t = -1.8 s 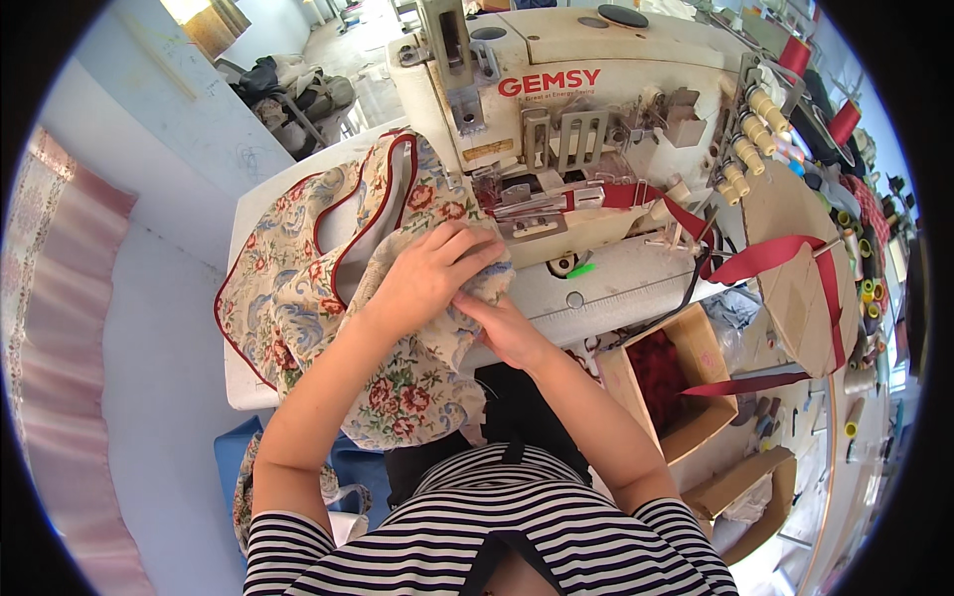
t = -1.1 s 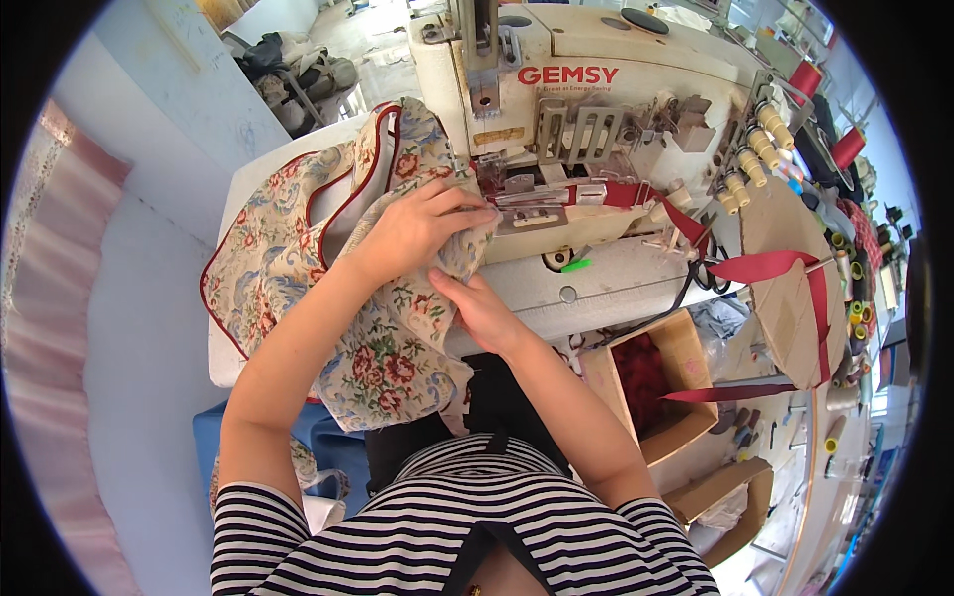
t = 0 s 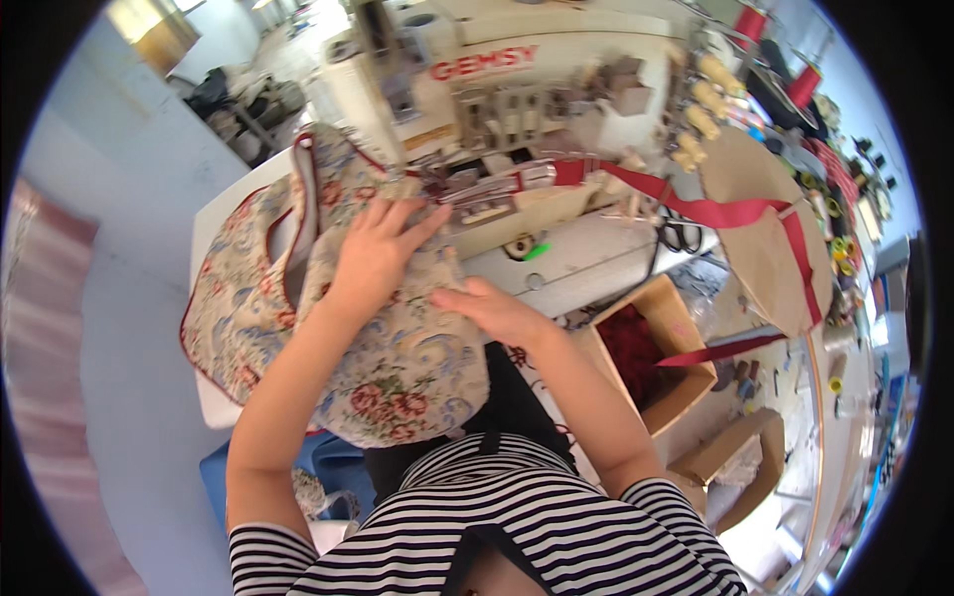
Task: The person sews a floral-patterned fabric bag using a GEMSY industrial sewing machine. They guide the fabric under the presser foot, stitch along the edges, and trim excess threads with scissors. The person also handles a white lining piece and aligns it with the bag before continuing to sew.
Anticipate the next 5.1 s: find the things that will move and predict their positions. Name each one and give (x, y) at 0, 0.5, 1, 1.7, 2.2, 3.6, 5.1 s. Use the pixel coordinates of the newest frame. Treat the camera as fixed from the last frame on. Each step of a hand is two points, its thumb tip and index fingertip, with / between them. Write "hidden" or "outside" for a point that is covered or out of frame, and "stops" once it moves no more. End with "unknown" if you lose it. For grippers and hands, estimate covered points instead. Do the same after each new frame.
floral fabric piece with red trim: (343, 291) (337, 286) (350, 311) (345, 290) (332, 285) (322, 277) (304, 276)
left hand: (401, 243)/(444, 208) (408, 245)/(450, 208) (398, 164)/(391, 150) (391, 150)/(389, 144) (373, 130)/(367, 121) (433, 249)/(442, 231) (426, 257)/(447, 231)
right hand: (435, 293)/(420, 297) (459, 281)/(440, 292) (513, 389)/(498, 394) (495, 378)/(490, 387) (478, 333)/(476, 338) (477, 321)/(464, 333) (447, 256)/(435, 264)

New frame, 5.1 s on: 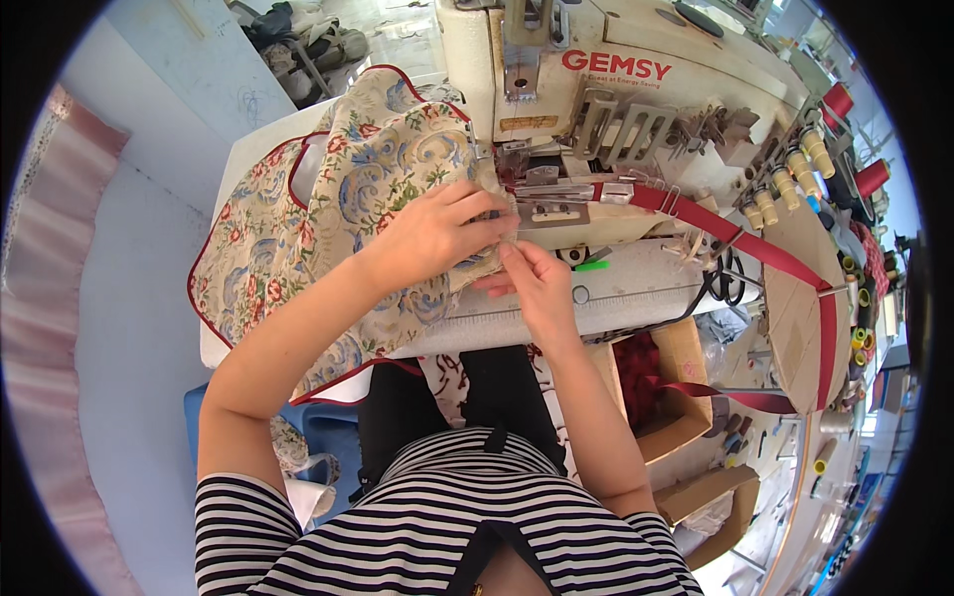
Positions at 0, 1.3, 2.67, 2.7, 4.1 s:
floral fabric piece with red trim: (346, 231) (348, 224) (342, 228) (343, 228) (379, 282)
right hand: (505, 247)/(488, 252) (550, 282)/(532, 275) (451, 275)/(442, 282) (440, 279)/(435, 286) (510, 340)/(498, 351)

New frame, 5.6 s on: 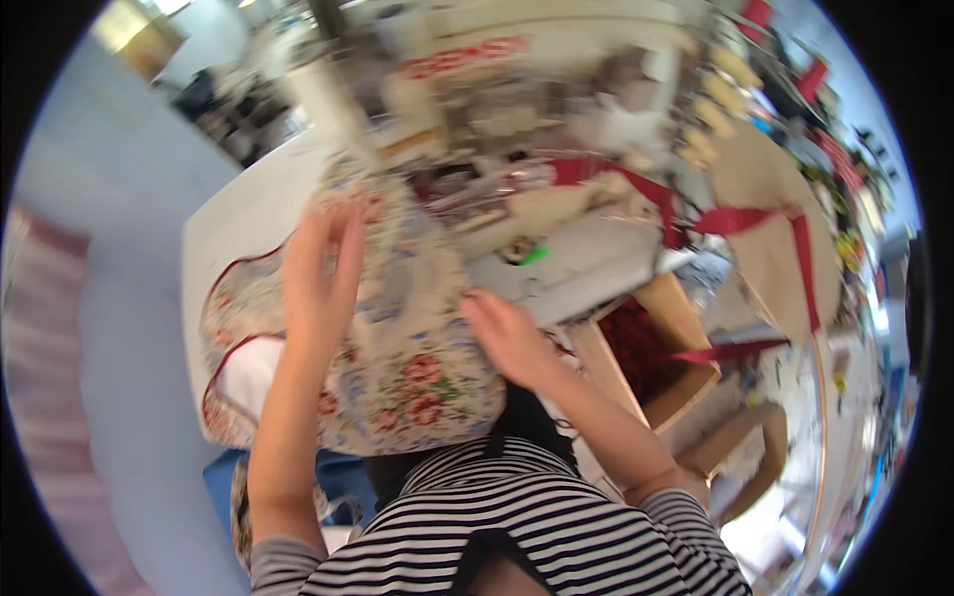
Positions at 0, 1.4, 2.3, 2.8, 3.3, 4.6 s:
floral fabric piece with red trim: (362, 320) (335, 325) (333, 330) (334, 328) (338, 322) (316, 321)
black-handled scissors: hidden (802, 272) (607, 392) (522, 336) (543, 339) (542, 352)
short red binding scrap: hidden (459, 287) (483, 288) (486, 289) (506, 276) (509, 279)
left hand: (374, 249)/(365, 215) (431, 365)/(433, 345) (467, 363)/(467, 340) (477, 363)/(473, 342) (485, 354)/(485, 343) (440, 267)/(443, 258)
right hand: (462, 312)/(465, 308) (785, 274)/(794, 272) (593, 393)/(613, 367) (508, 359)/(537, 335) (519, 360)/(543, 359) (522, 370)/(544, 372)

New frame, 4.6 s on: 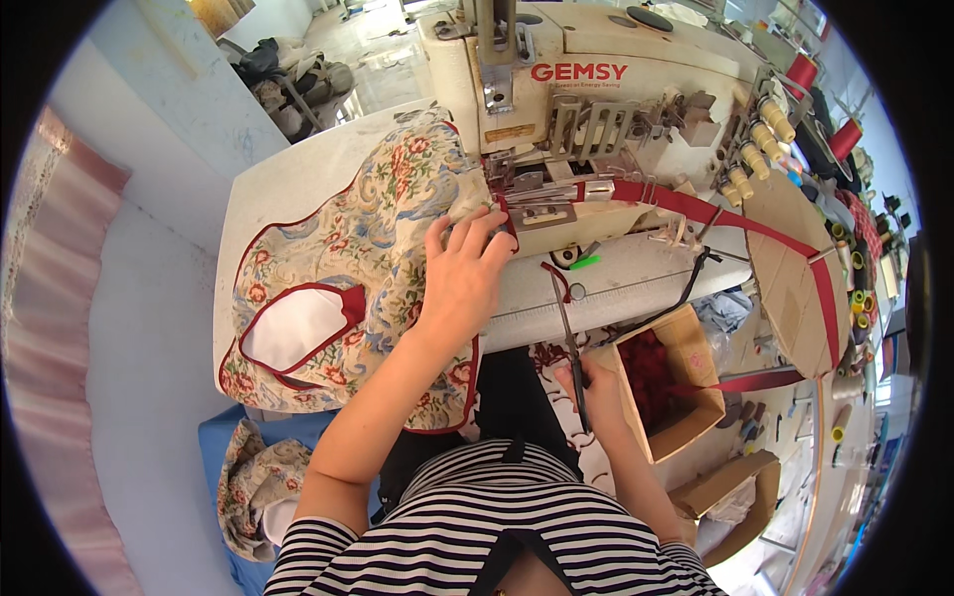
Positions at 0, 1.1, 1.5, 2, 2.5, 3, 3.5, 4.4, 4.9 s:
floral fabric piece with red trim: (370, 283) (370, 286) (375, 272) (379, 294) (371, 303) (370, 317) (383, 337) (434, 382) (475, 390)
black-handled scissors: (572, 358) (504, 303) (500, 282) (523, 292) (517, 246) (609, 377) (725, 312) (713, 256) (713, 256)
left hand: (499, 255)/(506, 246) (476, 161)/(468, 144) (454, 123)/(445, 119) (409, 139)/(400, 138) (383, 174)/(374, 171) (354, 379)/(299, 306) (294, 394)/(306, 360) (413, 307)/(391, 307) (421, 348)/(419, 349)
right hand: (552, 371)/(570, 378) (485, 291)/(495, 328) (483, 275)/(492, 320) (509, 307)/(511, 327) (501, 247)/(499, 277) (582, 384)/(588, 390) (712, 321)/(724, 329) (697, 291)/(706, 286) (554, 291)/(554, 285)

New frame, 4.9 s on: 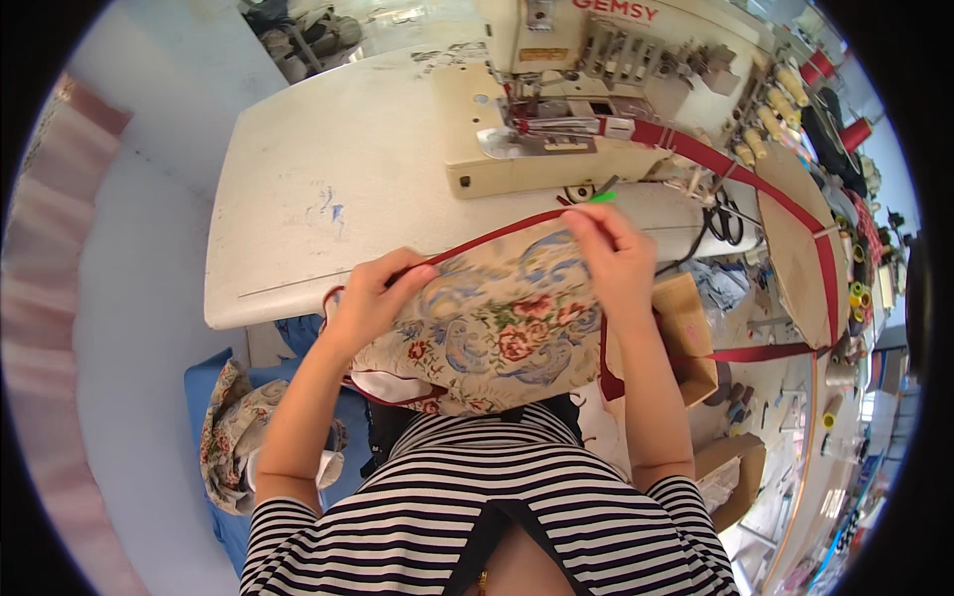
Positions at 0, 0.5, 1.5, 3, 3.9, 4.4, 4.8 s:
floral fabric piece with red trim: (484, 320) (544, 360) (703, 570) hidden hidden hidden hidden
floral fabric piece with white lining: (253, 435) (253, 435) hidden (235, 445) (127, 212) (253, 187) (270, 205)
left hand: (429, 274)/(425, 278) (386, 369)/(383, 331) (627, 487)/(638, 477) (151, 440)/(162, 442) unknown
right hand: (573, 220)/(572, 216) (694, 352)/(692, 352) outside/(750, 593) (561, 335)/(550, 332) (154, 10)/(161, 52) unknown

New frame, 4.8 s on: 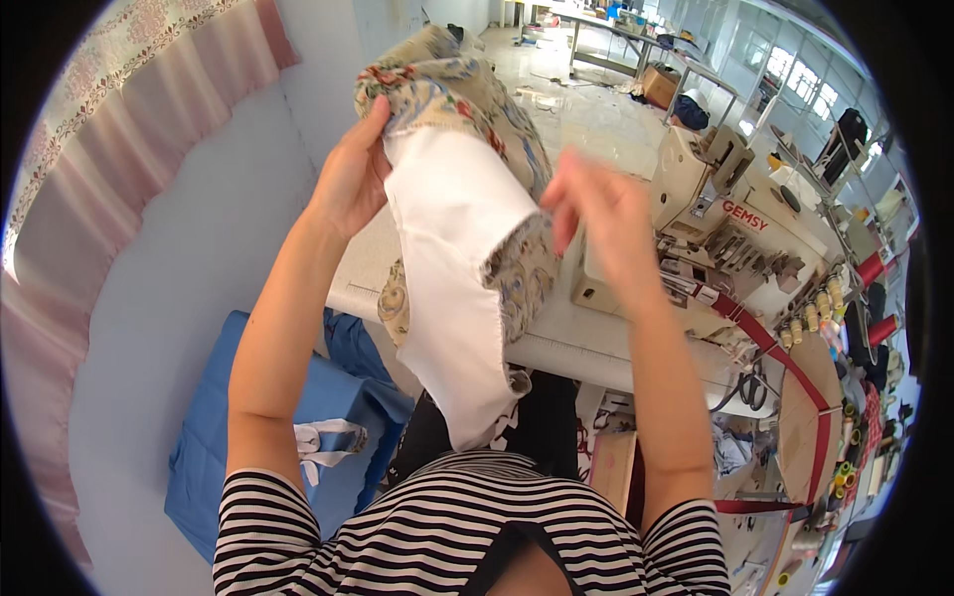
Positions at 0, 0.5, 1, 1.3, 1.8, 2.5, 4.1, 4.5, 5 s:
floral fabric piece with white lining: (455, 231) (434, 204) (452, 99) (513, 176) (497, 203) (532, 260) (548, 272) stops
long red binding tape: (783, 358) (783, 358) (783, 358) (783, 358) (783, 358) (783, 358) (787, 379) stops
left hand: (390, 97)/(432, 103) (353, 67)/(412, 61) (276, 45)/(311, 27) (419, 175)/(409, 173) (434, 142)/(466, 114) (607, 212)/(615, 209) (610, 277)/(622, 266) (610, 278)/(614, 265) (609, 277)/(612, 265)
right hand: (555, 173)/(542, 209) (472, 298)/(494, 290) (572, 67)/(569, 57) (552, 74)/(541, 57) (599, 187)/(595, 165) (594, 340)/(583, 321) (789, 378)/(792, 369) (790, 388)/(793, 376) (790, 387)/(792, 380)

